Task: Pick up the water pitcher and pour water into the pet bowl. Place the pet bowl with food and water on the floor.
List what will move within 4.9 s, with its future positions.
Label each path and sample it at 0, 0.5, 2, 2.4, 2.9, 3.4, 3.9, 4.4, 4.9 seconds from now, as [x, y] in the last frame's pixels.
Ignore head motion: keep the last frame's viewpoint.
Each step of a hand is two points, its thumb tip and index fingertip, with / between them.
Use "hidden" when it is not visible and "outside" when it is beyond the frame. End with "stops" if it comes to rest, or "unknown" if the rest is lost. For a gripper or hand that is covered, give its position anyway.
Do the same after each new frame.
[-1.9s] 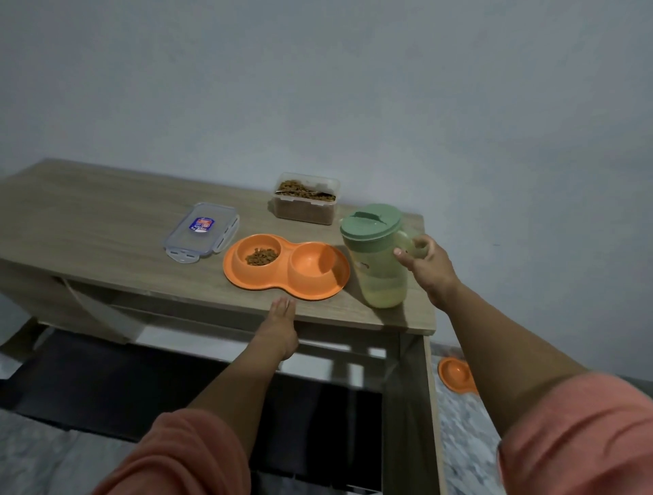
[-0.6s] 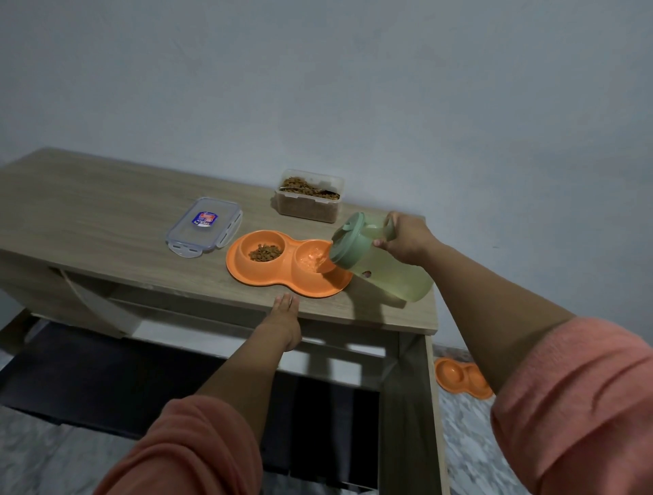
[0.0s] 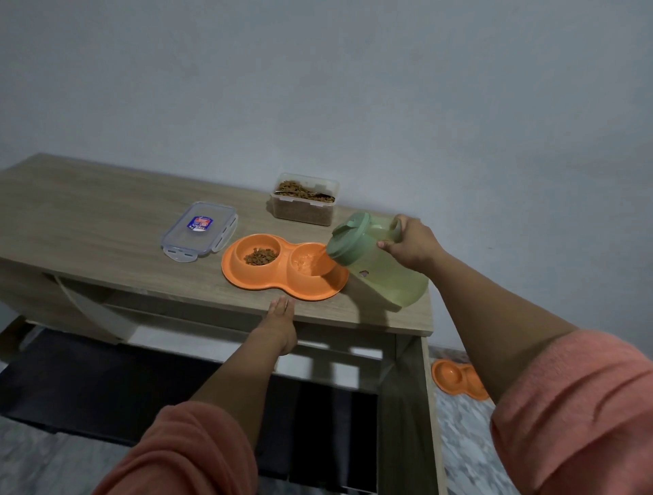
green lidded water pitcher: [374, 260] [390, 256] [393, 261] stops
orange double pet bowl: [285, 266] [285, 266] [282, 267] [275, 289] [370, 393] [552, 442] [633, 401] [621, 345] [544, 310]
left hand: [280, 331]/[286, 293] [282, 329]/[286, 293] [243, 255]/[229, 263] [232, 270]/[223, 277] [307, 351]/[299, 348] [473, 376]/[435, 374] [556, 351]/[510, 352] [571, 330]/[533, 328] [514, 306]/[488, 318]
right hand: [378, 239]/[390, 232] [408, 259]/[419, 252] [314, 274]/[330, 288] [312, 298]/[332, 316] [437, 434]/[459, 457] outside outside outside [595, 320]/[597, 333]

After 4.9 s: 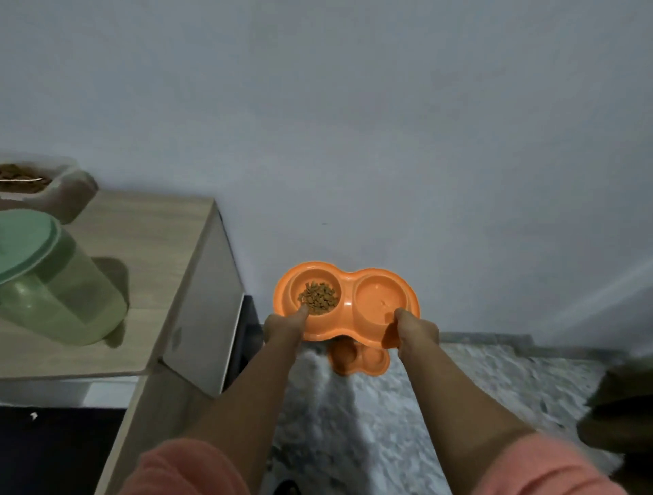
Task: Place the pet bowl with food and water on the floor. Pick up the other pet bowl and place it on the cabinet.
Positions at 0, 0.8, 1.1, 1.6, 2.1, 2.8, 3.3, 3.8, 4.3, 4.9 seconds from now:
orange double pet bowl: [347, 303] [312, 341] [300, 350] [294, 353] stops
orange double pet bowl: [359, 358] [359, 358] [359, 358] [359, 358] [359, 358] [359, 358] [359, 358] [358, 358] [372, 358] [406, 286]
left hand: [308, 304]/[292, 319] [293, 345]/[283, 352] [281, 353]/[273, 360] [275, 357]/[269, 366] [275, 358]/[271, 368] [303, 350]/[298, 358] unknown
right hand: [393, 312]/[404, 325] [331, 343]/[340, 348] [319, 353]/[329, 358] [312, 357]/[320, 361] [312, 359]/[320, 363] [337, 350]/[338, 354] unknown

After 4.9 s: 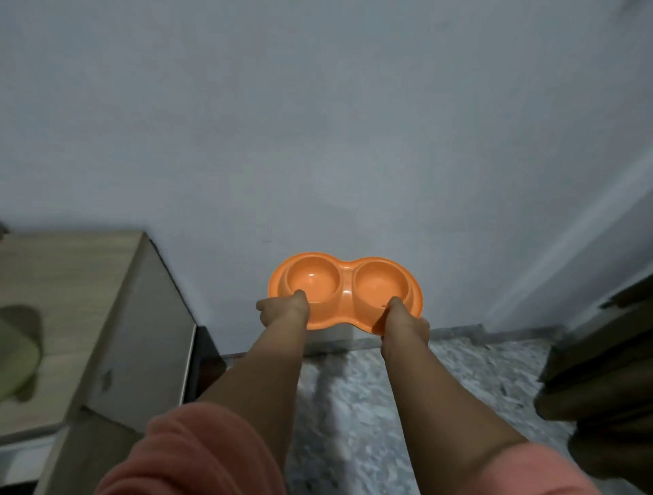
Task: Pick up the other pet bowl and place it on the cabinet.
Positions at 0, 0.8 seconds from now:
orange double pet bowl: [346, 292] [51, 415]
left hand: [298, 295]/[271, 305] outside
right hand: [389, 296]/[405, 312] [126, 433]/[206, 417]

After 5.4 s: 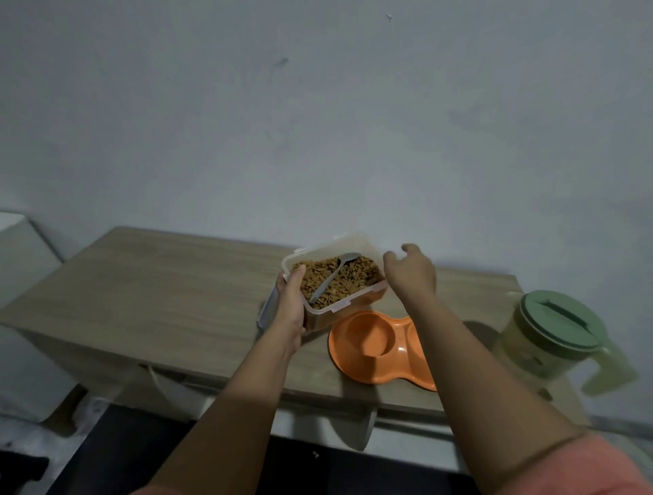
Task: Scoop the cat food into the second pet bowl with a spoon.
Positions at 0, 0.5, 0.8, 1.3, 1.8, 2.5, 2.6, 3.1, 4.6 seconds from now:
clear cat food container: [335, 282] [333, 293] [331, 296] [335, 299] [334, 307] [320, 307] [319, 308] [314, 308] [330, 309]
metal spoon: [335, 274] [336, 294] [355, 282] [387, 262] [387, 284] [390, 281] [393, 282] [385, 296] [366, 291]
left hand: [306, 263]/[305, 270] [310, 276]/[314, 286] [305, 278]/[301, 284] [309, 287]/[305, 287] [305, 303]/[290, 298] [296, 314]/[277, 323] [294, 313]/[272, 324] [293, 324]/[268, 332] [309, 315]/[279, 326]
right hand: [392, 252]/[402, 248] [342, 291]/[325, 286] [337, 252]/[338, 253] [395, 241]/[374, 259] [401, 272]/[380, 281] [417, 269]/[400, 278] [421, 269]/[405, 280] [401, 275]/[393, 285] [393, 279]/[382, 291]

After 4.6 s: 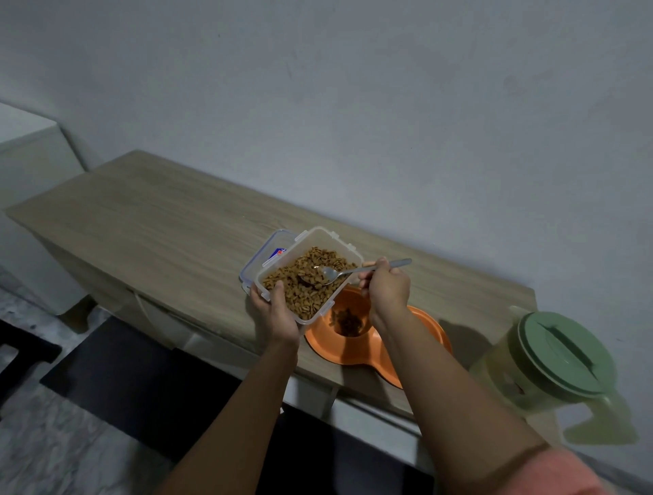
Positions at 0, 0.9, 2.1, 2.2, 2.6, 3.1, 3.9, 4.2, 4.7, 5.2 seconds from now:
clear cat food container: [309, 277] [300, 265] [304, 276] [307, 276] [308, 275] [290, 267] [290, 265] [286, 272] [285, 282] [300, 274]
metal spoon: [362, 268] [384, 281] [353, 264] [356, 267] [358, 267] [375, 259] [373, 246] [312, 249] [284, 291] [393, 244]
left hand: [281, 277]/[255, 281] [274, 272]/[254, 270] [276, 281]/[247, 275] [278, 281]/[249, 273] [279, 279]/[253, 274] [260, 269]/[238, 275] [258, 269]/[240, 271] [256, 270]/[239, 274] [249, 281]/[235, 281] [264, 261]/[270, 262]
right hand: [384, 260]/[367, 270] [395, 265]/[384, 272] [379, 251]/[353, 262] [382, 257]/[358, 268] [390, 262]/[369, 268] [409, 260]/[388, 263] [389, 245]/[377, 238] [308, 275]/[302, 259] [284, 303]/[273, 272] [352, 251]/[368, 239]

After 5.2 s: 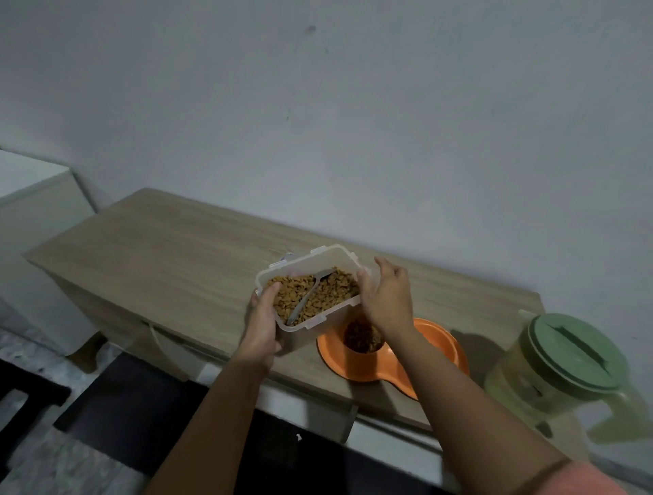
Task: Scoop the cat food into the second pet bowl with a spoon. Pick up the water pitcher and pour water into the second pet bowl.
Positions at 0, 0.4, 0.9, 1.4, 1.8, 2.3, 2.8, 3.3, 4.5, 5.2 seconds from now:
green lidded water pitcher: [557, 368] [557, 368] [557, 368] [557, 368] [557, 368] [557, 368] [557, 368] [554, 380] [533, 377] [533, 373]
clear cat food container: [314, 293] [360, 271] [394, 261] stops
left hand: [279, 283]/[284, 284] [334, 248]/[341, 256] [365, 245]/[369, 252] [376, 234]/[372, 245] [357, 227]/[360, 242] [350, 266]/[350, 264] [397, 379]/[391, 370] [403, 415]/[391, 387] [393, 421]/[393, 383] [391, 420]/[392, 382]
right hand: [363, 268]/[376, 255] [413, 264]/[400, 275] [441, 265]/[433, 275] [441, 266]/[433, 276] [452, 257]/[462, 265] [499, 259]/[500, 256] [617, 369]/[633, 360] [594, 402]/[602, 394] [529, 359]/[553, 351] [524, 356]/[547, 346]

